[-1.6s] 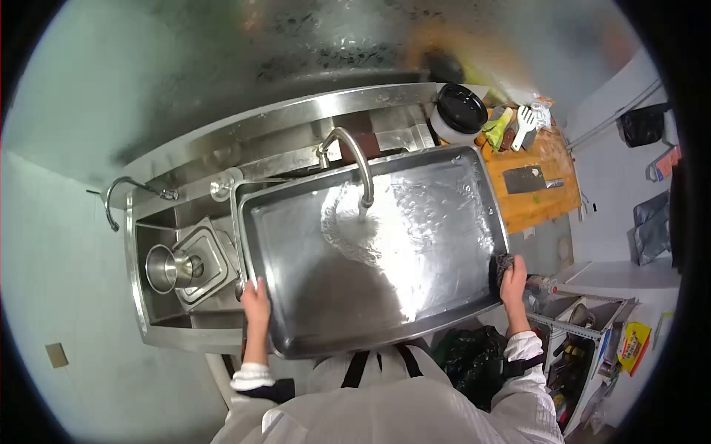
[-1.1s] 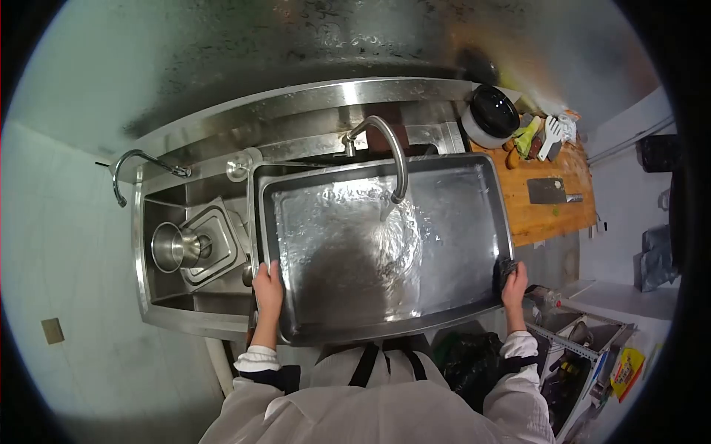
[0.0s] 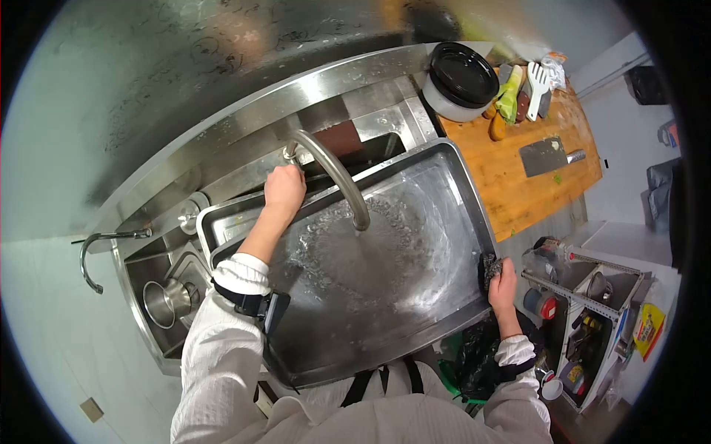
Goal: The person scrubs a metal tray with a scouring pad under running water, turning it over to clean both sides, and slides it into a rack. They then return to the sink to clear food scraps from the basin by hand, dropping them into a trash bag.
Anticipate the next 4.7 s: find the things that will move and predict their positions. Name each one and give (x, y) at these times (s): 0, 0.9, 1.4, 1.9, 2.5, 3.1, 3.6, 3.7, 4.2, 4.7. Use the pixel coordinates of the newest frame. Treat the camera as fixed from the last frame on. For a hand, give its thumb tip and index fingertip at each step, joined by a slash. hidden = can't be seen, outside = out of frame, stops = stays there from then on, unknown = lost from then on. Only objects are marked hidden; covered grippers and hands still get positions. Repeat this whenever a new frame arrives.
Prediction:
large rectangular metal tray: (372, 264) (346, 284) (334, 288) (338, 288) (343, 292) (348, 289) (365, 285) (365, 287) (368, 290) (375, 288)
steel wool scouring pad: (490, 269) (456, 250) (244, 286) (283, 373) (443, 312) (355, 357) (261, 261) (275, 251) (283, 298) (349, 221)
left hand: (300, 172)/(293, 179) (272, 364)/(269, 368) (267, 365)/(270, 368) (264, 363)/(273, 370) (263, 363)/(271, 372) (262, 362)/(270, 372) (286, 359)/(291, 367) (283, 358)/(288, 366) (290, 356)/(290, 366) (295, 359)/(293, 368)
right hand: (498, 275)/(501, 265) (455, 265)/(460, 253) (254, 297)/(248, 285) (288, 376)/(281, 369) (454, 318)/(448, 317) (366, 362)/(357, 357) (272, 267)/(268, 262) (286, 258)/(280, 254) (292, 308)/(286, 298) (351, 228)/(349, 222)

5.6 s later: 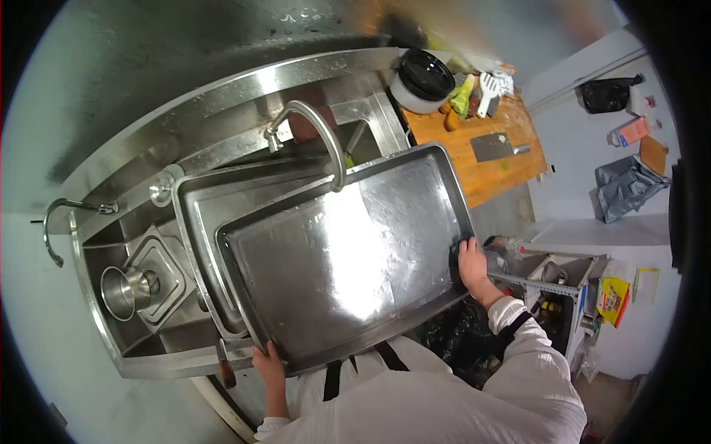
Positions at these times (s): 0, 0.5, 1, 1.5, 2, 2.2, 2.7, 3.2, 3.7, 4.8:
large rectangular metal tray: (350, 258) (358, 253) (353, 258) (364, 255) (373, 240) (374, 228) (343, 232) (301, 254) (296, 277) (326, 315)
steel wool scouring pad: (459, 249) (323, 169) (232, 275) (319, 353) (480, 252) (466, 236) (419, 261) (407, 225) (376, 278) (461, 207)
left hand: (268, 343)/(265, 349) (273, 341)/(269, 346) (273, 340)/(270, 347) (261, 334)/(270, 333) (256, 326)/(258, 326) (257, 322)/(259, 327) (250, 337)/(257, 350) (235, 375)/(245, 383) (245, 393)/(255, 404) (211, 428)/(202, 423)
right hand: (462, 252)/(465, 246) (324, 175)/(323, 174) (246, 285)/(236, 279) (334, 361)/(327, 359) (488, 265)/(487, 257) (476, 244)/(471, 238) (430, 269)/(422, 263) (416, 234)/(411, 222) (389, 287)/(381, 276) (462, 209)/(456, 198)

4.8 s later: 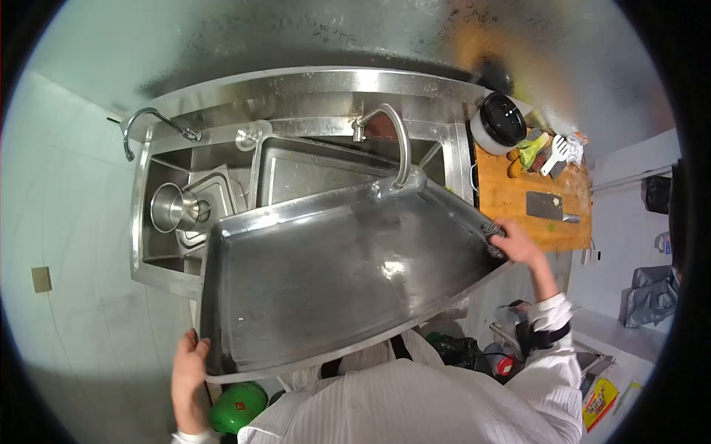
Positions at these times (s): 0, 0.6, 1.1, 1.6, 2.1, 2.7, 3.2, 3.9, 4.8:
large rectangular metal tray: (350, 277) (440, 268) (547, 221) (597, 382) outside (555, 279) (479, 240) (438, 240) (443, 240)
steel wool scouring pad: (493, 239) (594, 162) hidden hidden hidden hidden (587, 299) (512, 318) (516, 314)
left hand: (199, 337)/(192, 332) (256, 343)/(267, 319) (397, 292)/(396, 275) unknown
right hand: (493, 240)/(492, 230) (603, 171)/(604, 171) unknown

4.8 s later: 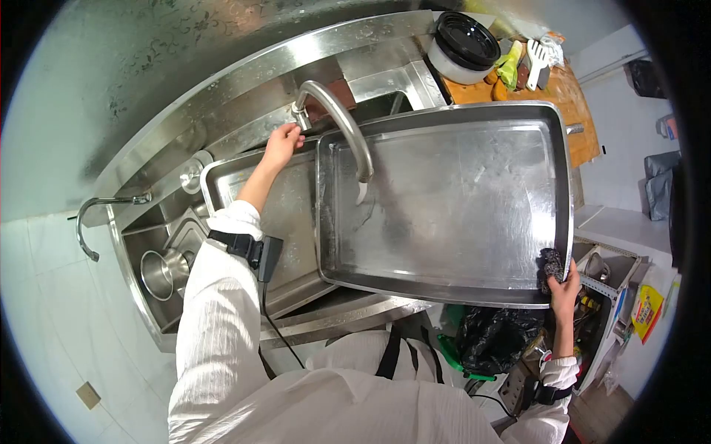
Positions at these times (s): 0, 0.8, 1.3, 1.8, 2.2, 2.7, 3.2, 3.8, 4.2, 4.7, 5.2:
large rectangular metal tray: (444, 205) (508, 218) (524, 225) (545, 196) (552, 240) outside (410, 388) (393, 293) (411, 313) (363, 322) (334, 279)
steel wool scouring pad: (550, 268) (551, 362) (540, 389) (599, 375) (605, 387) hidden hidden hidden (482, 313) (464, 249) (406, 211)
left hand: (296, 128)/(297, 124) (301, 133)/(302, 132) (322, 134)/(319, 116) (328, 171)/(318, 157) (411, 348)/(434, 328) outside (298, 421)/(308, 413) (312, 358)/(327, 345) (281, 379)/(296, 363) (263, 391)/(278, 378) (271, 375)/(281, 372)
right hand: (552, 276)/(560, 254) (537, 376)/(571, 365) (528, 402)/(560, 395) (596, 380)/(620, 375) (600, 384)/(617, 384) (563, 419)/(562, 428) (490, 390)/(493, 394) (477, 304)/(482, 307) (479, 317)/(493, 304) (478, 275)/(477, 266) (398, 204)/(401, 201)

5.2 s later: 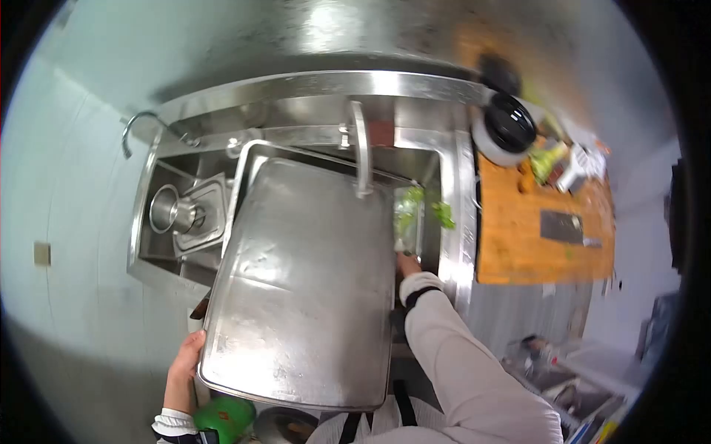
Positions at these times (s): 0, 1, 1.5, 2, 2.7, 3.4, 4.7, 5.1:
large rectangular metal tray: (306, 283) (312, 279) (329, 284) (323, 290) (307, 312) (294, 323) (302, 314) (296, 305)
steel wool scouring pad: (394, 246) (325, 151) (358, 202) (313, 243) (315, 195) (342, 210) (337, 421) (282, 393)
left hand: (203, 329)/(213, 334) (223, 331)/(233, 341) (238, 329)/(247, 335) (234, 323)/(243, 333) (229, 318)/(238, 328) (185, 316)/(200, 308) (155, 268)/(164, 266) (155, 269)/(168, 267)
right hand: (398, 256)/(402, 255) (328, 155)/(320, 144) (362, 217)/(355, 199) (329, 260)/(310, 246) (312, 210)/(308, 189) (347, 199)/(334, 192) (348, 429)/(329, 424) (302, 409)/(274, 401)

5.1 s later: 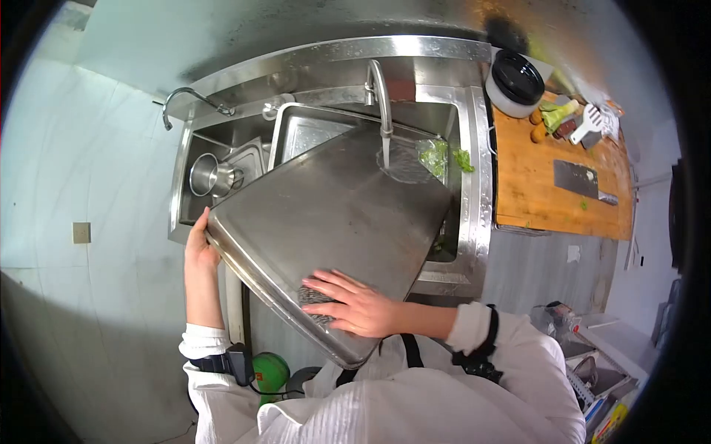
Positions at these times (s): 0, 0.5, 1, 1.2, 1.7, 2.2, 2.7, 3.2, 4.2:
steel wool scouring pad: (317, 301) (328, 190) hidden hidden hidden hidden hidden hidden hidden
left hand: (206, 208)/(217, 207) (203, 201)/(222, 198) (202, 220)/(217, 224) (203, 221)/(216, 224) (203, 220)/(216, 222) (205, 204)/(222, 211) (194, 203)/(215, 205) (198, 229)/(216, 229) (196, 199)/(220, 200)
right hand: (333, 322)/(309, 311) (341, 202)/(328, 186) (379, 106)/(384, 99) (363, 112)/(354, 98) (372, 111)/(353, 102) (470, 127)/(471, 116) (475, 140)/(473, 130) (365, 112)/(345, 91) (458, 135)/(466, 116)

